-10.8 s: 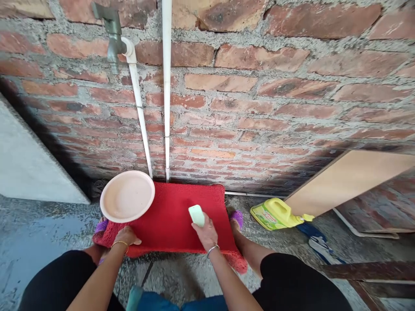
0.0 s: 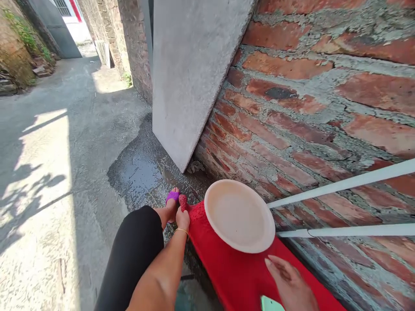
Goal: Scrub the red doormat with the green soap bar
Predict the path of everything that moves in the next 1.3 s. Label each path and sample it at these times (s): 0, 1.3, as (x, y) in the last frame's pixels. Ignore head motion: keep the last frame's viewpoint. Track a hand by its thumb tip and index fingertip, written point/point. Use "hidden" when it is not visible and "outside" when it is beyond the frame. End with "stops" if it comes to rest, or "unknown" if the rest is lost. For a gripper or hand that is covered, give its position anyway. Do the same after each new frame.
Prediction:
right hand: (266, 259)/(266, 258) (211, 193)/(212, 199)

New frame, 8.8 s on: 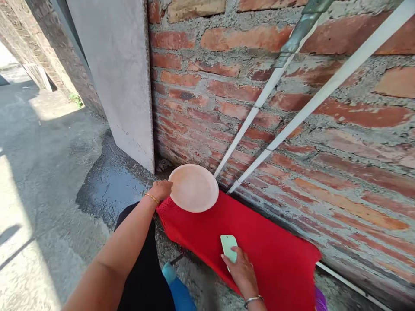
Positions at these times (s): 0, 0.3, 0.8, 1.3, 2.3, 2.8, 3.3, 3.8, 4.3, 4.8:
green soap bar: (229, 248) (228, 247) (227, 245) (201, 230) (241, 249) (228, 239) (208, 220) (222, 233) (245, 252) (234, 257)
left hand: (170, 190)/(172, 188) (174, 188)/(175, 185) (178, 190)/(179, 186) (199, 225)/(202, 224) (192, 214)/(193, 212) (193, 214)/(194, 212) (193, 213)/(194, 210) (195, 213)/(195, 211) (196, 212)/(196, 212) (195, 210)/(195, 210)
right hand: (225, 253)/(228, 249) (224, 253)/(228, 248) (225, 252)/(229, 247) (200, 238)/(202, 231) (230, 252)/(237, 250) (222, 247)/(228, 241) (203, 230)/(207, 223) (217, 240)/(221, 236) (232, 253)/(233, 251) (230, 265)/(234, 260)

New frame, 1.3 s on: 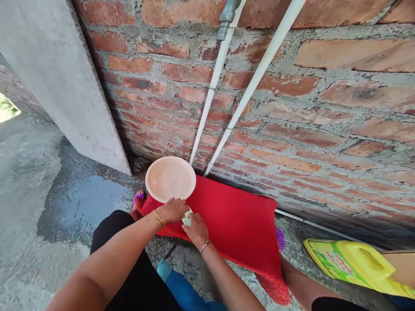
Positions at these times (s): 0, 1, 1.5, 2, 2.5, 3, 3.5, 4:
green soap bar: (187, 218) (223, 223) (212, 218) (192, 206) (205, 214) (227, 223) (219, 231) (207, 229)
left hand: (184, 214)/(186, 212) (175, 206)/(176, 203) (176, 205)/(177, 203) (177, 205)/(177, 201) (178, 204)/(178, 202) (179, 202)/(179, 202) (178, 201)/(178, 200) (179, 204)/(180, 201)
right hand: (187, 226)/(189, 218) (215, 228)/(220, 224) (208, 226)/(212, 219) (189, 217)/(191, 209) (202, 222)/(206, 217) (217, 228)/(217, 226) (217, 239)/(219, 234) (206, 241)/(208, 233)

